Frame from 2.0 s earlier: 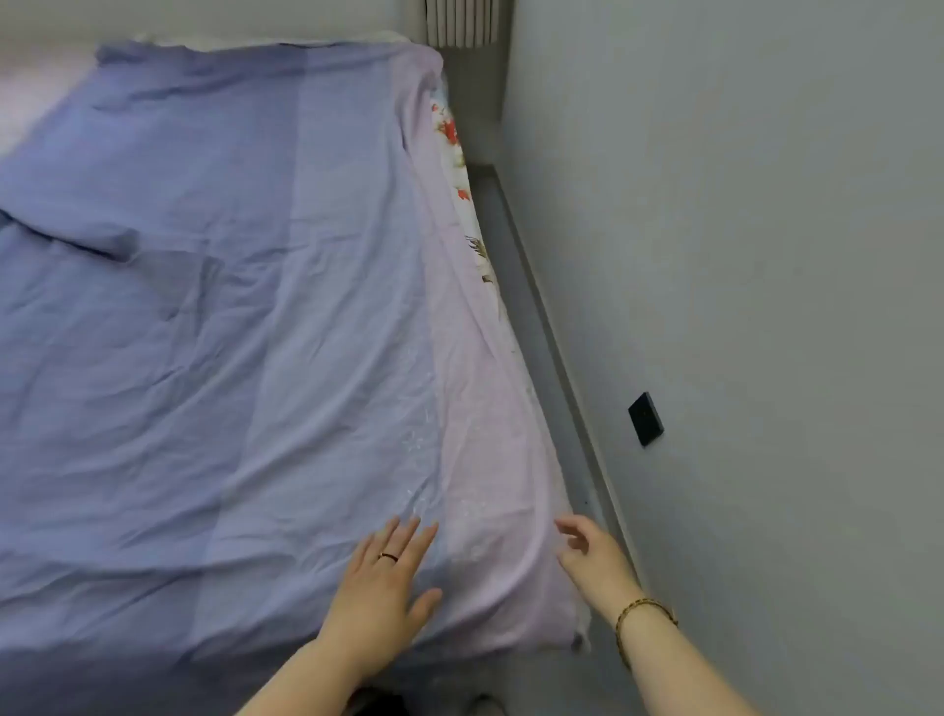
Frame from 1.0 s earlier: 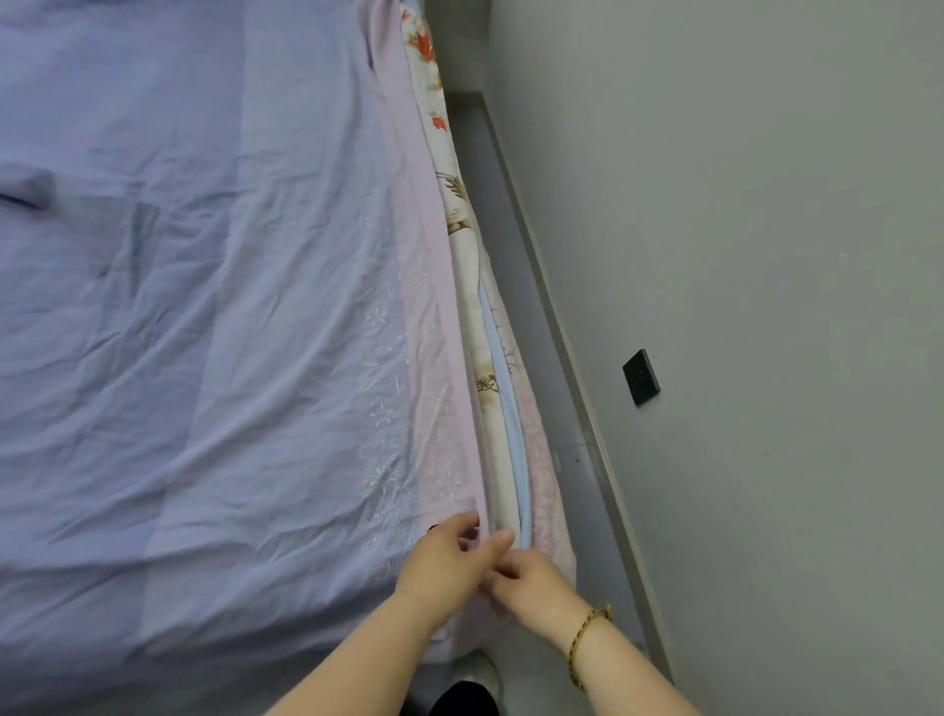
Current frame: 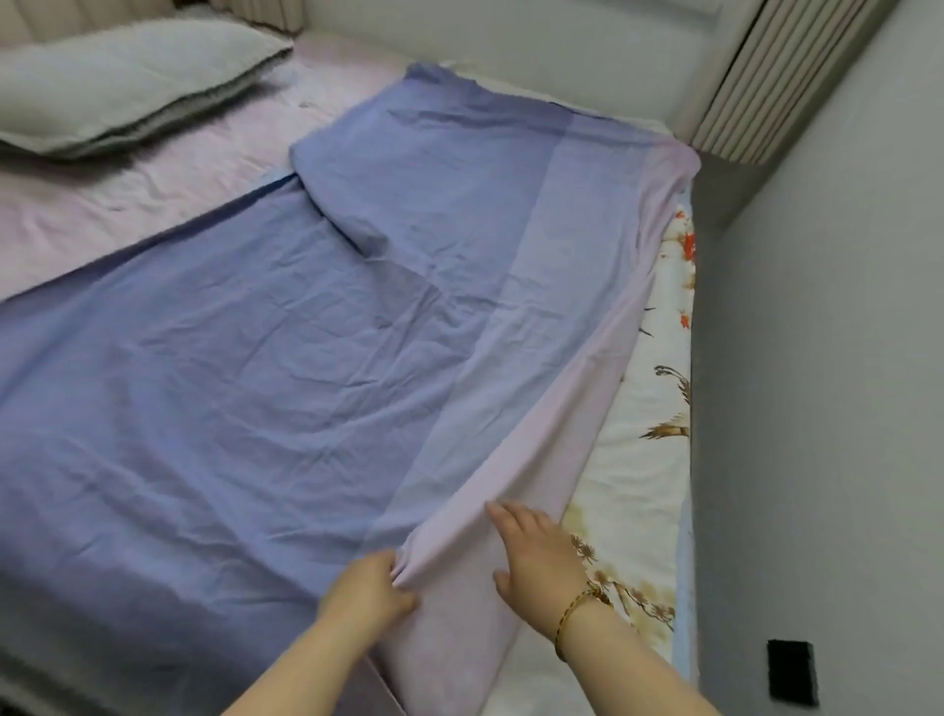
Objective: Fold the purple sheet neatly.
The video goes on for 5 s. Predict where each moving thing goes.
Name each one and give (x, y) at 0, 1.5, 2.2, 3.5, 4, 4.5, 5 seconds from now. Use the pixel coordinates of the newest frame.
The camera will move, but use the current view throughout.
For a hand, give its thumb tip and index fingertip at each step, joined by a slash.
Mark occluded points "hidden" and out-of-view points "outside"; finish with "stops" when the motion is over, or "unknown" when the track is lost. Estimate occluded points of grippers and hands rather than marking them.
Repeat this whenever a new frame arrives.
purple and lilac bed sheet: (398, 340) (397, 372) (392, 391) (496, 426) (438, 451) (323, 387) (258, 435)
left hand: (416, 582)/(395, 579) outside/(393, 701) (370, 675)/(392, 701) outside outside (120, 701)/outside outside
right hand: (490, 559)/(482, 489) (481, 579)/(465, 583) (431, 594)/(471, 574) (529, 636)/(502, 616) (477, 614)/(471, 608) (326, 471)/(338, 476) (148, 359)/(149, 365)

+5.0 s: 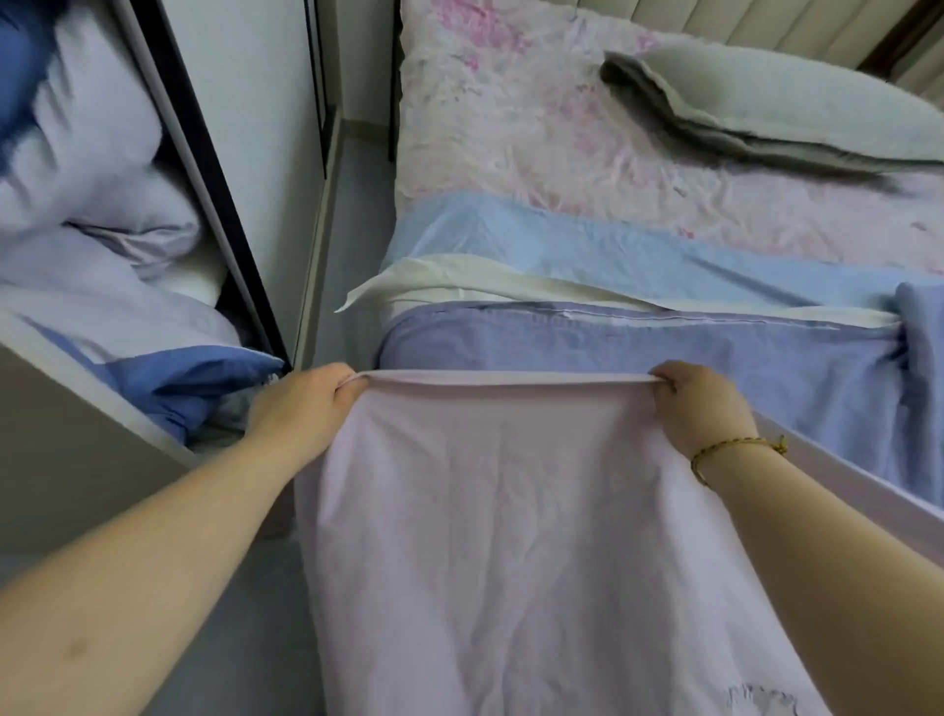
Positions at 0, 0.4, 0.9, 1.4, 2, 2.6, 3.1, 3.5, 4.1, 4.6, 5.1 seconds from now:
purple and lilac bed sheet: (605, 502) (577, 446) (544, 451) (566, 439) (539, 446) (544, 501) (752, 660) (843, 713) outside outside outside
left hand: (364, 362)/(347, 396) (374, 320)/(370, 339) (428, 318)/(425, 326) (426, 344)/(389, 367) (360, 313)/(362, 329) (418, 514)/(392, 490) outside outside outside outside outside
right hand: (665, 375)/(645, 373) (596, 312)/(592, 310) (537, 345)/(543, 319) (547, 331)/(582, 348) (537, 295)/(542, 315) (531, 392)/(543, 356) outside outside outside outside outside

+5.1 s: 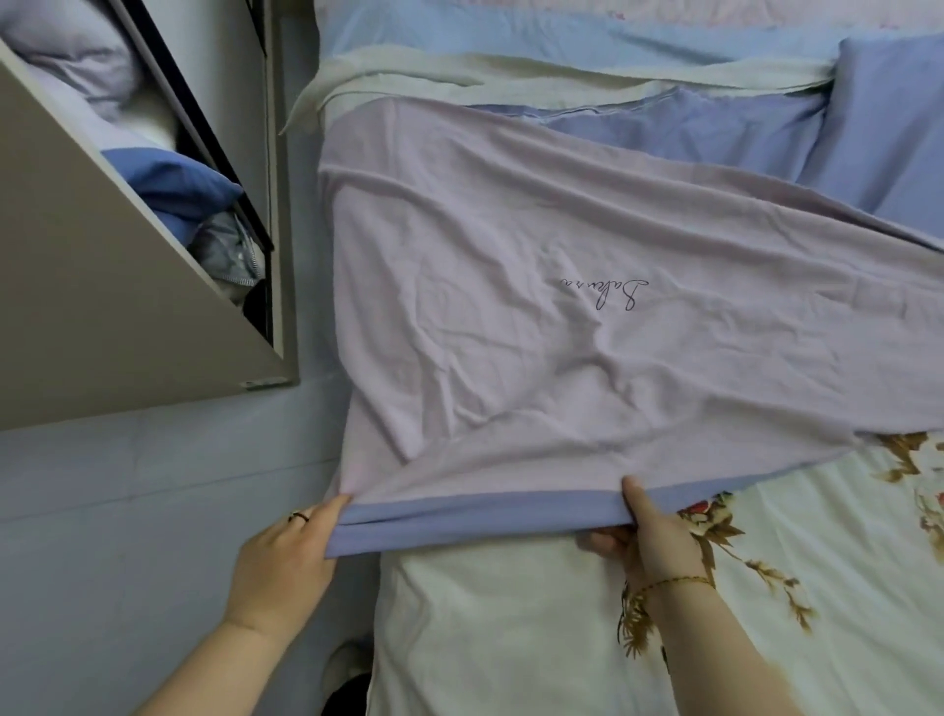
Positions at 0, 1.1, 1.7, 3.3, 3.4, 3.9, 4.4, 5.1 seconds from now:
purple and lilac bed sheet: (649, 317) (729, 352) (878, 387) (867, 242) (860, 251) (914, 245) outside outside
left hand: (333, 549)/(352, 499) (383, 685)/(387, 615) (530, 683)/(514, 592) (798, 99)/(774, 70) (779, 149)/(758, 111) outside/(928, 330) outside outside
right hand: (613, 480)/(607, 502) (787, 497)/(779, 510) (848, 597)/(834, 591) outside (931, 151)/(919, 125) outside outside outside

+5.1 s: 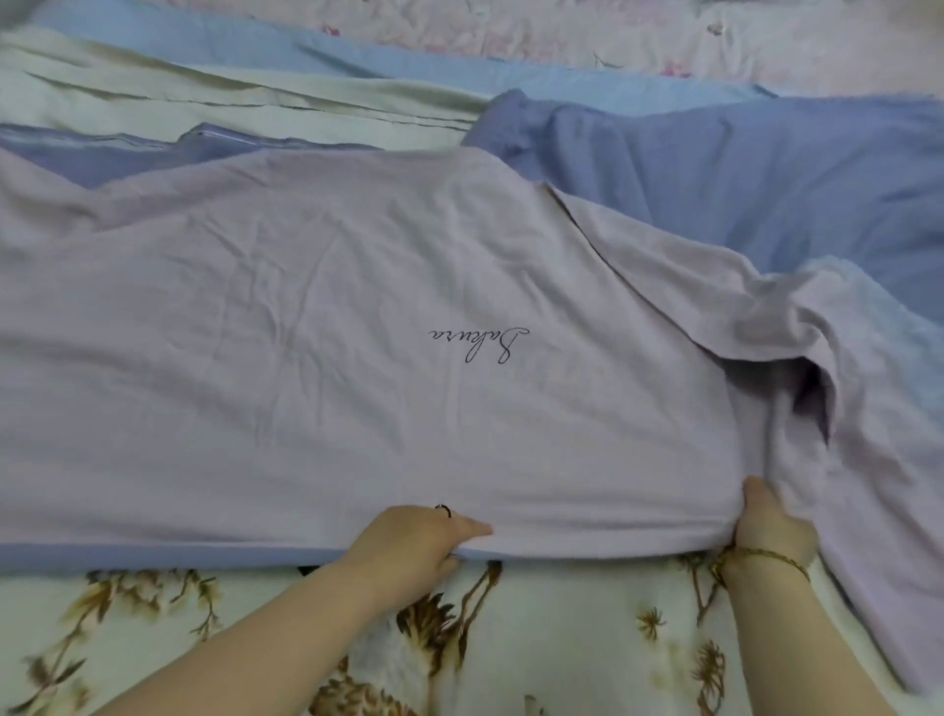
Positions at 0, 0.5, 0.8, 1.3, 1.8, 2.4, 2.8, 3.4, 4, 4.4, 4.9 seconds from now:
purple and lilac bed sheet: (472, 347) (515, 410) (543, 420) (698, 405) (819, 314) (795, 348) (829, 379) outside outside (912, 376) (897, 355)
left hand: (469, 529)/(510, 497) (526, 680)/(499, 612) (577, 615)/(590, 535) (922, 551)/(928, 468) (929, 347)/(865, 377) (816, 240)/(805, 192) (922, 352)/(839, 305) outside outside/(906, 388) outside/(870, 277) (862, 209)/(835, 216)
right hand: (746, 482)/(751, 494) (765, 642)/(774, 635) (904, 667)/(867, 640) unknown

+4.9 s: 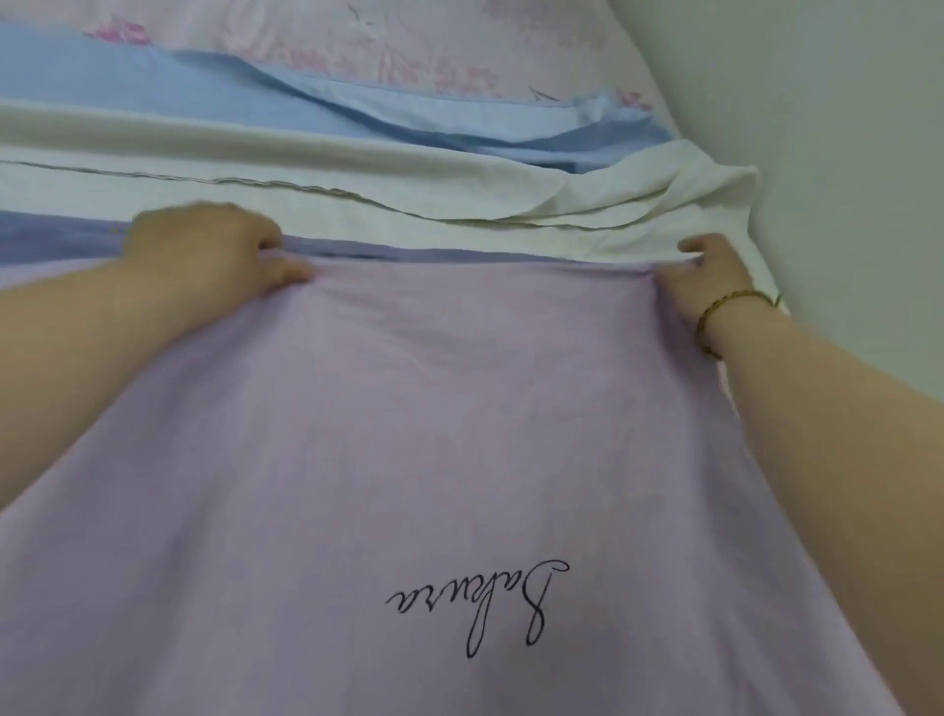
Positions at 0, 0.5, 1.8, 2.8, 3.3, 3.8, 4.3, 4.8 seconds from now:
purple and lilac bed sheet: (413, 487) (407, 480) (434, 676) outside outside outside outside outside
left hand: (313, 254)/(265, 269) (292, 246)/(265, 245) outside/(417, 662) outside outside outside outside outside
right hand: (669, 258)/(678, 241) (644, 323)/(651, 344) outside outside outside outside outside outside

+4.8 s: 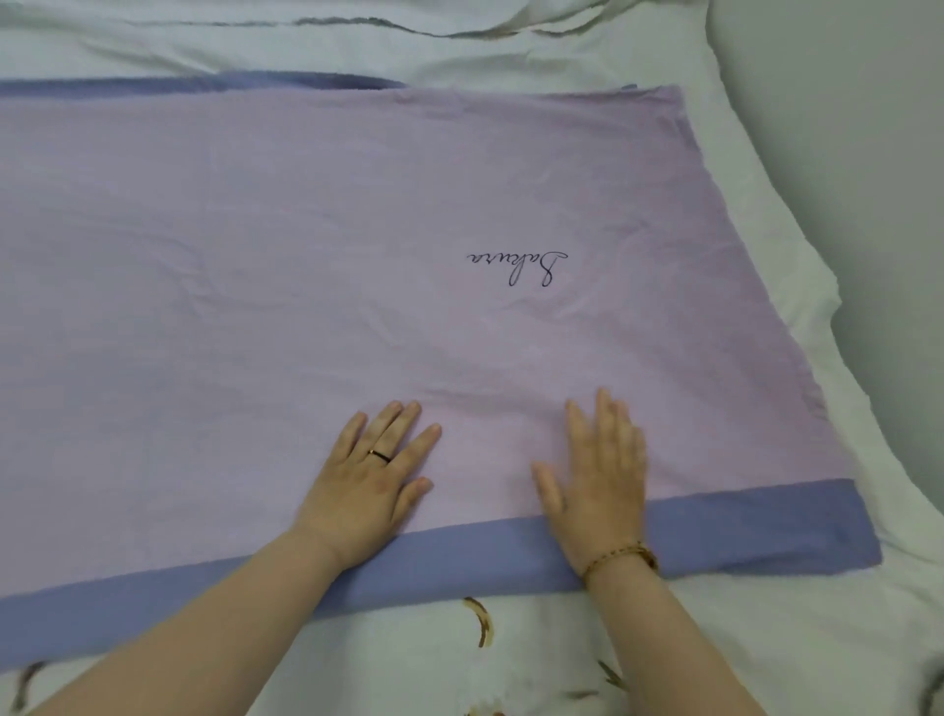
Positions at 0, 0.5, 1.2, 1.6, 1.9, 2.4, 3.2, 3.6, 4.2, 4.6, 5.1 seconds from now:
purple and lilac bed sheet: (339, 332) (339, 332) (339, 332) (339, 332) (120, 306) (153, 315) (287, 333) (249, 367) stops
left hand: (427, 452)/(424, 424) (74, 466)/(79, 451) outside outside outside outside (31, 123)/(19, 87) (29, 119)/(11, 81) outside outside outside
right hand: (543, 442)/(575, 390) (337, 382)/(394, 344) outside/(61, 296) outside (21, 102)/(40, 104) (95, 54)/(117, 87) (332, 87)/(359, 100) (166, 144)/(186, 99) (36, 171)/(90, 144) outside outside

